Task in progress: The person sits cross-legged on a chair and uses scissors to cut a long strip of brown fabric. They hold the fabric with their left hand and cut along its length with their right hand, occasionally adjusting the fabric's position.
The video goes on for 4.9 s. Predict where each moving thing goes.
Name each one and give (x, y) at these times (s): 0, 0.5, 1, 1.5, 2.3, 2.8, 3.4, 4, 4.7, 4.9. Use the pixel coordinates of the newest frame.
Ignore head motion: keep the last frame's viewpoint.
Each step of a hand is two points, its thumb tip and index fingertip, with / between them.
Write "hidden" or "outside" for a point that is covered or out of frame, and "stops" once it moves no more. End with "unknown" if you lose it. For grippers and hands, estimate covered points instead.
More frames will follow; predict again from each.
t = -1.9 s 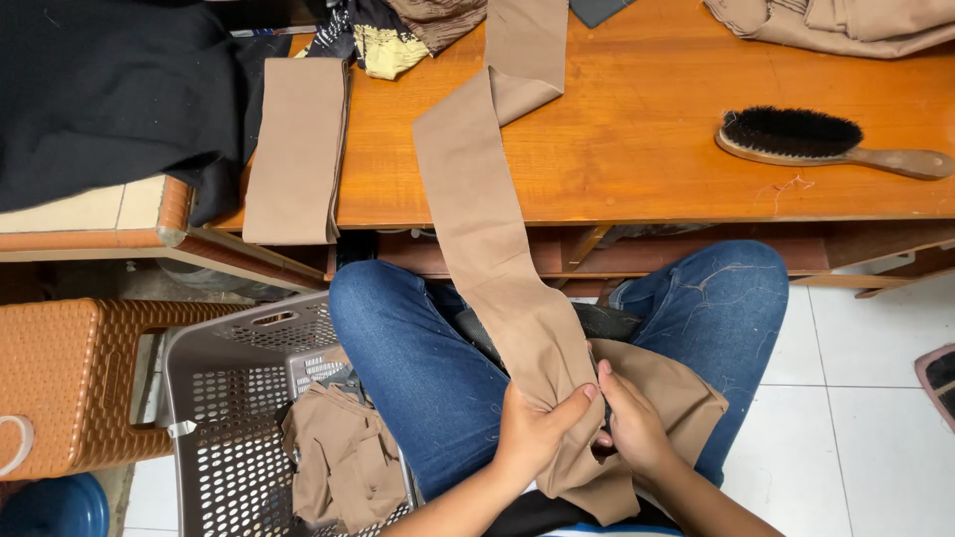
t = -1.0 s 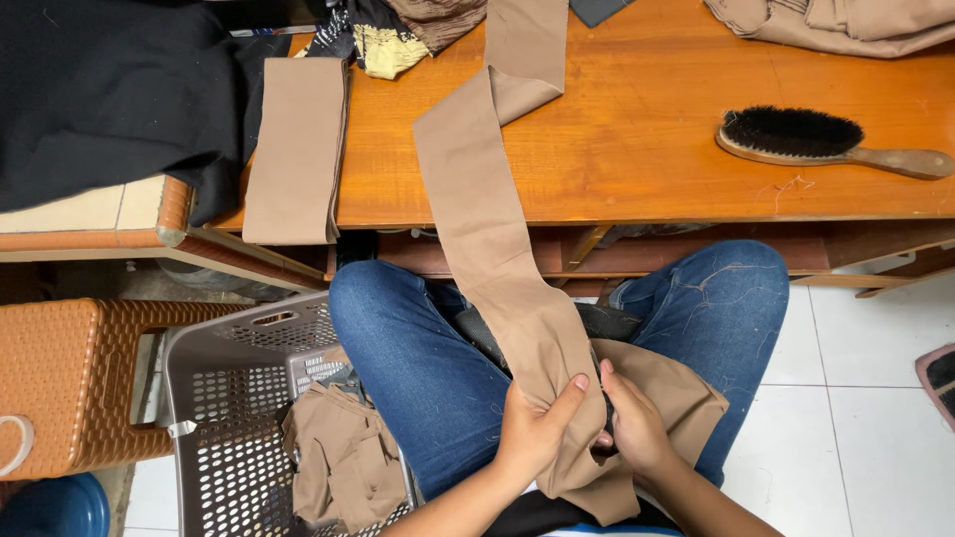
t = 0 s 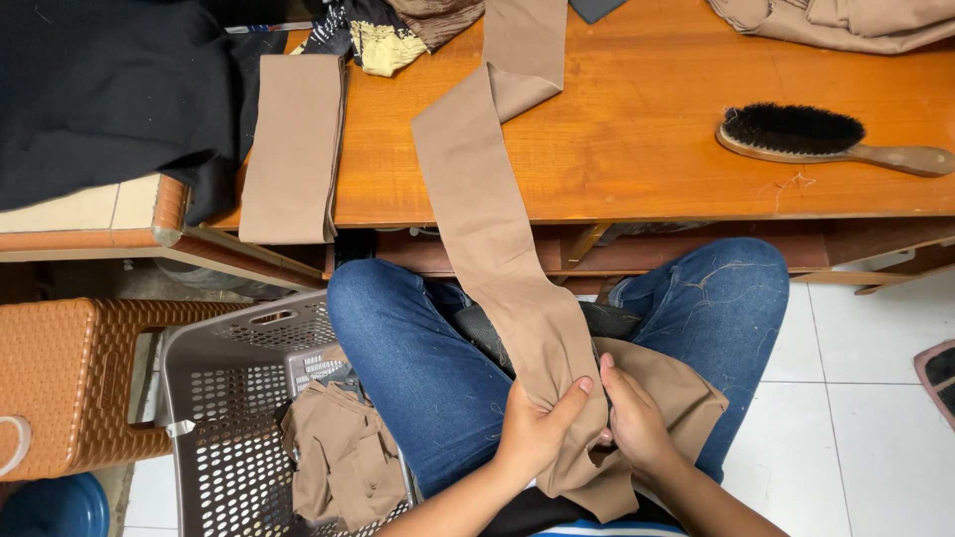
long brown fabric strip: (510, 298) (511, 295) (511, 295) (511, 296) (511, 296) (513, 295) (501, 286) (557, 283) (547, 297) (544, 290)
small black scissors: (604, 400) (605, 400) (605, 403) (605, 403) (603, 402) (602, 401) (607, 399) (674, 425) (633, 412) (627, 407)
left hand: (585, 381)/(584, 373) (586, 382)/(586, 379) (583, 380)/(580, 373) (583, 379)/(582, 372) (582, 379)/(580, 381) (583, 381)/(585, 371) (555, 375)/(554, 337) (592, 366)/(604, 350) (617, 386)/(620, 363) (605, 374)/(594, 336)
right hand: (605, 355)/(585, 387) (607, 354)/(583, 388) (604, 359)/(591, 402) (604, 358)/(581, 395) (603, 357)/(584, 397) (604, 355)/(591, 395) (573, 396)/(595, 401) (632, 432)/(656, 434) (652, 392)/(607, 370) (634, 391)/(606, 369)

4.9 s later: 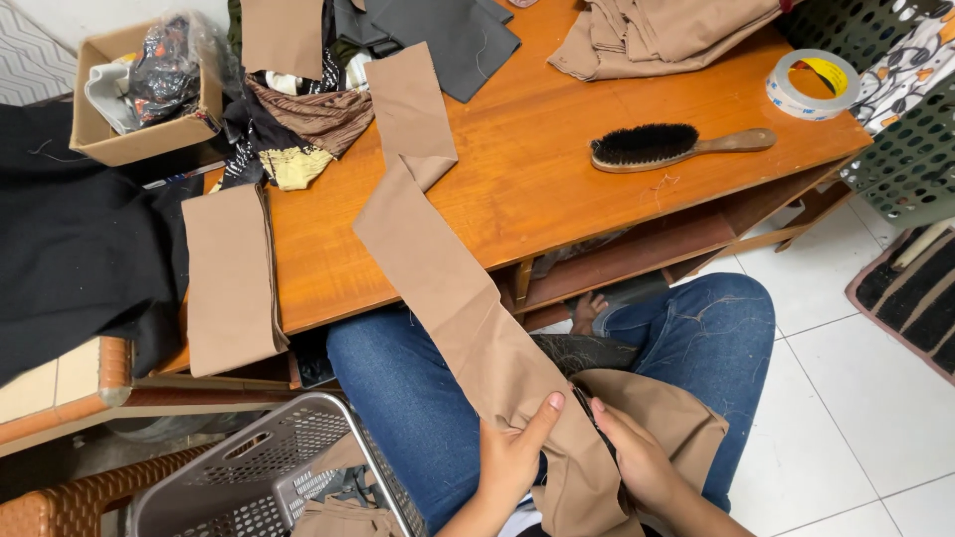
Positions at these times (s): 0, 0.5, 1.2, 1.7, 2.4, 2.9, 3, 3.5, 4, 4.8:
long brown fabric strip: (482, 337) (483, 334) (486, 336) (486, 338) (486, 338) (487, 339) (487, 339) (488, 338) (499, 334) (501, 332)
small black scissors: (594, 419) (582, 393) (586, 405) (580, 391) (582, 389) (581, 388) (581, 387) (580, 387) (593, 421) (591, 419)
left hand: (555, 395)/(538, 364) (565, 393)/(563, 366) (569, 398)/(569, 373) (569, 399)/(566, 375) (569, 400)/(567, 374) (572, 400)/(568, 373) (570, 400)/(569, 373) (571, 398)/(569, 372) (577, 406)/(572, 375) (578, 409)/(573, 376)

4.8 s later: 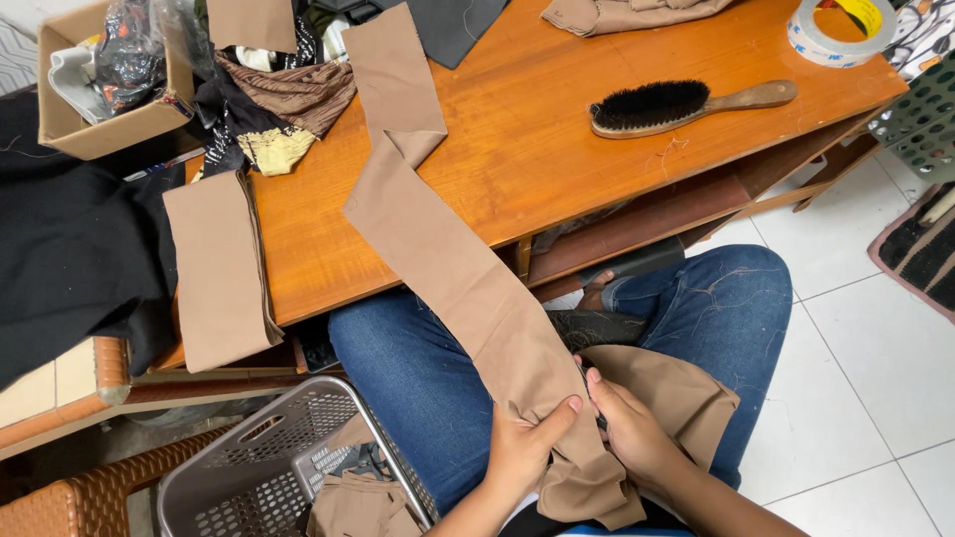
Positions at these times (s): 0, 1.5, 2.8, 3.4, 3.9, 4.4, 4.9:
small black scissors: (594, 403) (596, 405) (593, 408) (592, 405) (599, 402) (608, 422) (606, 408)
left hand: (578, 398)/(573, 362) (575, 388)/(579, 386) (568, 382)/(538, 426) (569, 382)/(552, 417) (557, 376)/(526, 431) (550, 392)/(545, 335) (558, 373)/(557, 345)
right hand: (593, 371)/(558, 380) (593, 371)/(592, 413) (591, 374)/(597, 412) (592, 373)/(576, 404) (605, 375)/(565, 385) (585, 430)/(563, 413) (615, 387)/(581, 392)

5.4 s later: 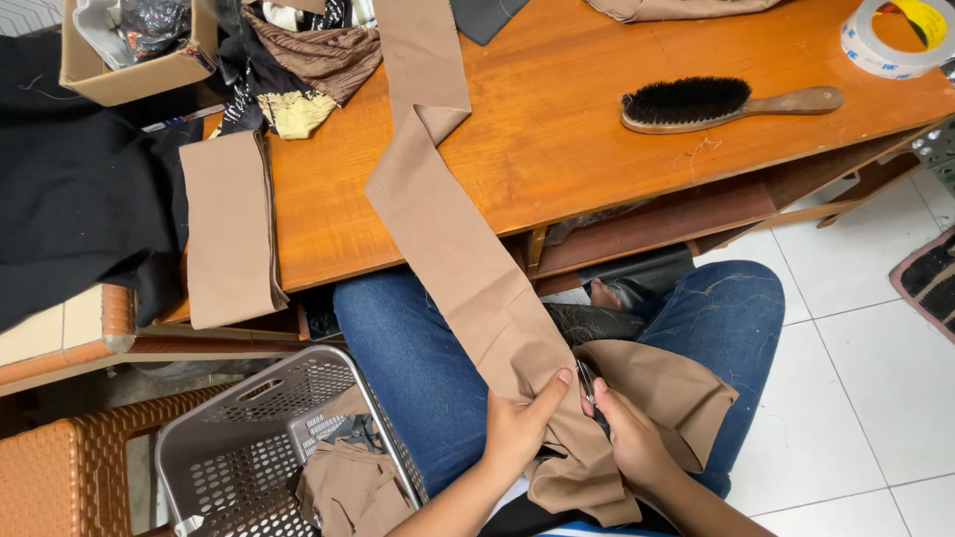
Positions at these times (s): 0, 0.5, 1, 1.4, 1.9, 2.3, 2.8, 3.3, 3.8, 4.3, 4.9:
left hand: (563, 371)/(562, 368) (569, 375)/(563, 373) (572, 376)/(566, 365) (573, 377)/(566, 361) (574, 377)/(570, 365) (571, 375)/(568, 365) (571, 374)/(571, 369) (561, 369)/(568, 346) stops

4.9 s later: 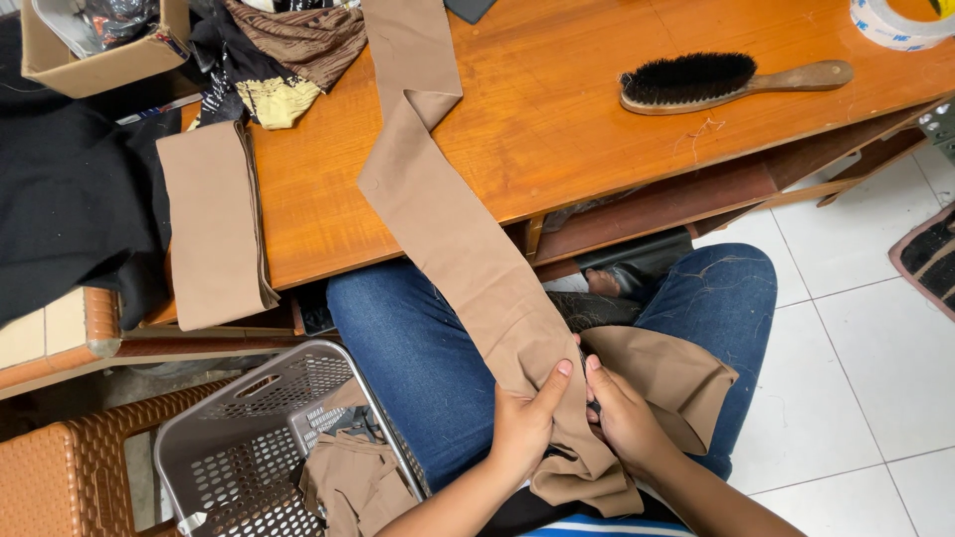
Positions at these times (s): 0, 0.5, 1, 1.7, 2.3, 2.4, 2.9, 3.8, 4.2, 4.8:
left hand: (568, 365)/(568, 338) (570, 365)/(567, 336) (570, 365)/(565, 336) (576, 369)/(569, 339) (567, 365)/(568, 338) (566, 365)/(566, 336) (565, 370)/(572, 368) (568, 372)/(563, 349) (568, 371)/(575, 368) (448, 276)/(489, 214)
right hand: (591, 357)/(594, 400) (590, 354)/(590, 398) (589, 355)/(590, 397) (590, 358)/(563, 385) (590, 358)/(580, 394) (589, 358)/(584, 399) (588, 350)/(584, 391) (588, 349)/(581, 392) (594, 355)/(588, 403) (576, 414)/(585, 415)

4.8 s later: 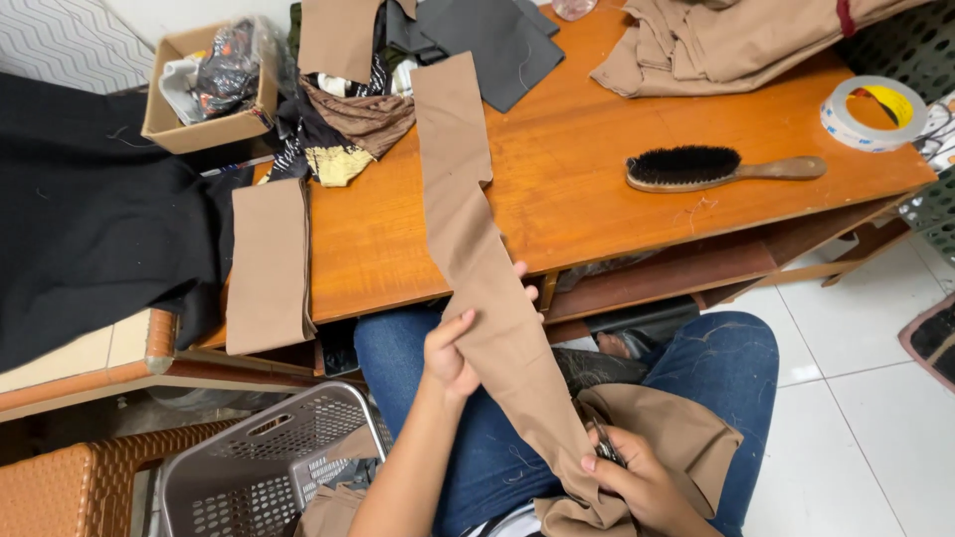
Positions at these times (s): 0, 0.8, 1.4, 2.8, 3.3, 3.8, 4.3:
long brown fabric strip: (510, 355) (493, 314) (500, 334) (513, 344) stops
small black scissors: (604, 446) (595, 426) (593, 426) (594, 430) (593, 431) (588, 419) (596, 430)
left hand: (475, 312)/(511, 264) (366, 145)/(335, 104) (545, 397)/(547, 376) (565, 398)/(555, 384) (568, 401)/(559, 388) stops
right hand: (584, 458)/(592, 459) (582, 439)/(587, 440) (582, 439)/(567, 414) (590, 403)/(577, 436) (588, 398)/(560, 414) (586, 395)/(561, 406) (591, 397)/(558, 405)

